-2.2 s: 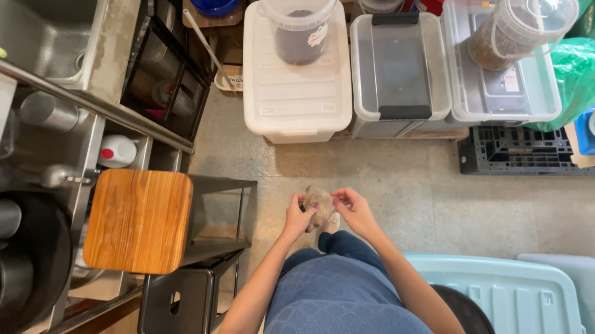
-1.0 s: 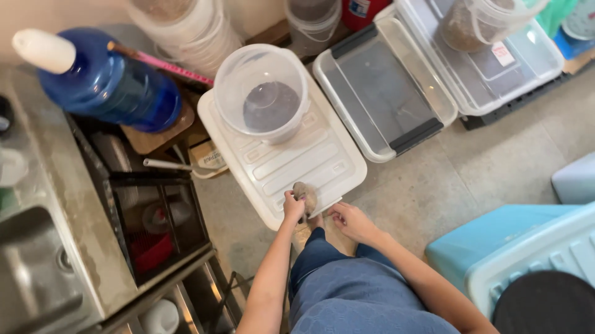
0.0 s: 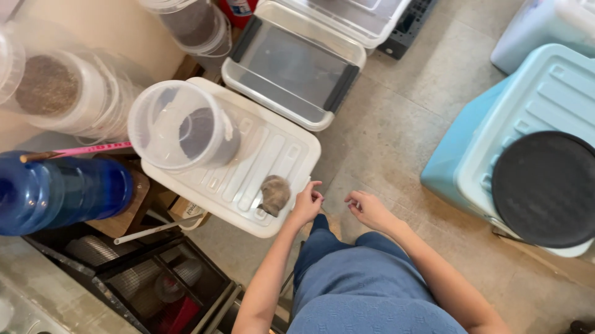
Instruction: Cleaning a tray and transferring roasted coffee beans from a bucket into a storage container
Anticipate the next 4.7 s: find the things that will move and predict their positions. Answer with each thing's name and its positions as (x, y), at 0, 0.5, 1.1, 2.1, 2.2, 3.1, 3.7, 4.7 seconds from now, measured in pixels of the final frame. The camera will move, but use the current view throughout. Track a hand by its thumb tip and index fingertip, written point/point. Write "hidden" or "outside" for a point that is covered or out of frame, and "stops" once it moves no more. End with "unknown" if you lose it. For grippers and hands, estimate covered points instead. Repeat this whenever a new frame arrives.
left hand: (322, 199)/(321, 184) (411, 236)/(410, 239) (408, 226)/(406, 224) (386, 84)/(386, 86) (384, 80)/(384, 83) (343, 31)/(342, 34) (414, 5)/(415, 7) outside
right hand: (350, 207)/(346, 203) (419, 257)/(414, 250) (421, 241)/(417, 234) (355, 20)/(353, 20) (349, 1)/(354, 4) outside outside outside

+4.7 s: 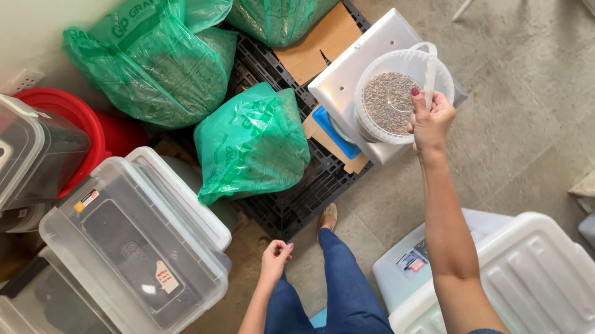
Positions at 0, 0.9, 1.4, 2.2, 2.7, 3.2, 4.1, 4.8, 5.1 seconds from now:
clear plastic bucket with handle: (400, 100) (405, 84) (410, 83) stops
round clear plastic lid: (405, 96) (413, 79) stops
green plastic zip bag of coffee beans: (253, 144) (253, 144) (253, 144) (253, 144) (253, 144) (253, 144) (253, 144) (247, 146) (239, 155)
left hand: (291, 243)/(286, 249) (312, 235)/(308, 243) (299, 253)/(298, 257) (205, 324)/(207, 323) outside/(221, 333) outside outside (217, 265)/(220, 265) (214, 204)/(217, 211)
right hand: (415, 88)/(419, 96) (424, 72)/(426, 78) (342, 188)/(357, 167) (193, 324)/(193, 317) outside/(185, 332) outside (208, 250)/(211, 245) (245, 195)/(244, 190) (274, 202)/(273, 199)

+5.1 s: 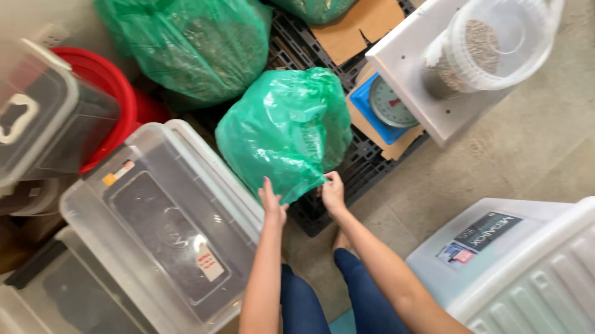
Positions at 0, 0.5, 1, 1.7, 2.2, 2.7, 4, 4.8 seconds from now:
green plastic zip bag of coffee beans: (284, 130) (291, 138) (287, 134) (299, 140) (327, 141) (334, 128) (323, 143) (321, 131)
left hand: (267, 176)/(262, 189) (248, 157)/(242, 166) (281, 171)/(285, 142) (370, 179)/(340, 166) (322, 154)/(324, 163) (257, 79)/(258, 89) (400, 161)/(413, 145) (396, 152)/(410, 129)
right hand: (324, 180)/(322, 177) (336, 178)/(336, 184) (329, 180)/(325, 174) (351, 151)/(354, 160) (408, 143)/(402, 159) (451, 156)/(452, 177) (515, 78)/(542, 61) (501, 46)/(524, 53)

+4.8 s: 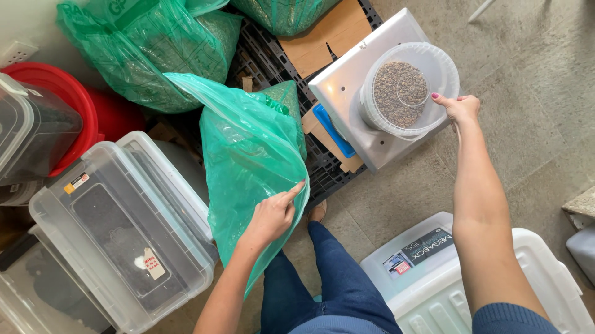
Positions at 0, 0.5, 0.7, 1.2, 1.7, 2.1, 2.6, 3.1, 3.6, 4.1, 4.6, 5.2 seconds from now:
clear plastic bucket with handle: (406, 92) (407, 93) (407, 93) (408, 94) (406, 100) (402, 110) (381, 123) (385, 108) (382, 109) (388, 107) (393, 110) (391, 118)
round clear plastic lid: (412, 89) (412, 90) (413, 91) (413, 93) (410, 99) (406, 108) (384, 125) (388, 109) (387, 109) (392, 105) (398, 110) (396, 117)
green plastic zip bag of coffee beans: (251, 165) (258, 167) (252, 161) (236, 170) stops
left hand: (288, 206)/(305, 185) (318, 203)/(317, 183) (332, 172)/(322, 171) (403, 119)/(357, 97) (397, 128)/(357, 104) (387, 133)/(355, 96) (368, 154)/(343, 143) (405, 167)/(399, 163) (332, 127)/(331, 122) (369, 107)/(356, 94) (369, 110)/(359, 107) (349, 118)/(356, 118)
right hand: (430, 93)/(454, 99) (433, 94)/(456, 100) (435, 96)/(458, 99) (434, 104)/(452, 110) (432, 106)/(451, 113) (422, 129)/(437, 139) (413, 126)/(428, 131) (404, 48)/(410, 70) (343, 91)/(350, 88) (343, 85)/(355, 91) (339, 98)/(358, 104) (345, 115)/(358, 108)

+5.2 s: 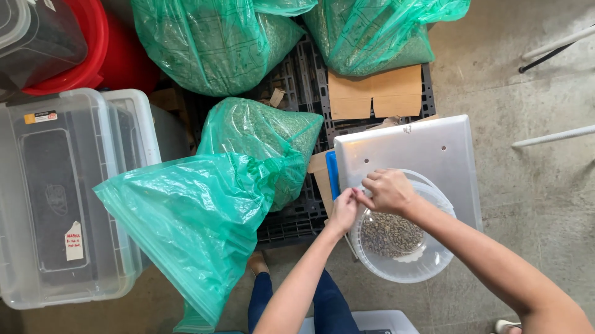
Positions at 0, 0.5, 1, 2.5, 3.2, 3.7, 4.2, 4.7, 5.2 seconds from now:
clear plastic bucket with handle: (400, 229) (395, 220) (398, 220) (387, 209) (385, 197) (402, 216) (448, 227) (251, 228) (247, 198)
round clear plastic lid: (405, 232) (400, 221) (477, 220) (457, 205) stops
green plastic zip bag of coffee beans: (214, 195) (214, 195) (214, 195) (214, 195) (228, 202) (222, 209) (239, 209) (209, 237) (185, 241)
left hand: (358, 194)/(364, 198) (360, 189)/(359, 202) (352, 211)/(341, 208) (175, 302)/(162, 304) (266, 219)/(282, 191) (217, 168)/(238, 147) (257, 151)/(274, 133) (170, 113)/(181, 101) (116, 105)/(124, 99)
right hand: (356, 193)/(372, 193) (361, 189)/(381, 192) (493, 236)/(548, 266) (405, 247)/(412, 241) (413, 230)/(418, 222) (452, 244)/(453, 243) (554, 308)/(550, 302) (290, 263)/(304, 255) (243, 198)/(259, 205)

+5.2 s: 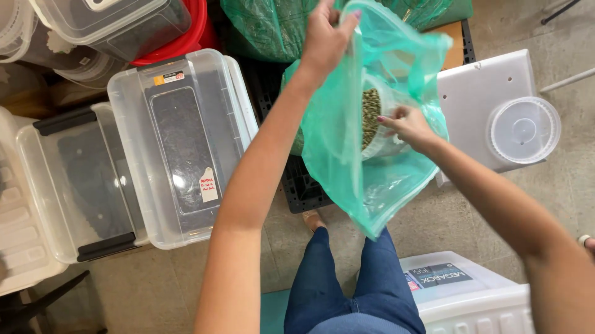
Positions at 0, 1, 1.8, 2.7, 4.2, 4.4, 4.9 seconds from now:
clear plastic bucket with handle: (381, 119) (336, 120) (329, 118) (331, 118) (358, 94) (375, 99) (433, 89)
green plastic zip bag of coffee beans: (367, 139) (339, 97) (324, 111) (336, 111) (390, 75) stops
left hand: (358, 10)/(355, 9) (286, 126)/(289, 127) (265, 141)/(272, 157) (277, 82)/(288, 94) (306, 115)/(276, 87) (335, 122)/(296, 99) (390, 129)/(362, 129)
right hand: (377, 119)/(392, 123) (327, 126)/(338, 127) (329, 140)/(336, 138) (321, 106)/(338, 97) (394, 59)/(401, 74) (390, 94)/(422, 90) (442, 154)/(452, 146)

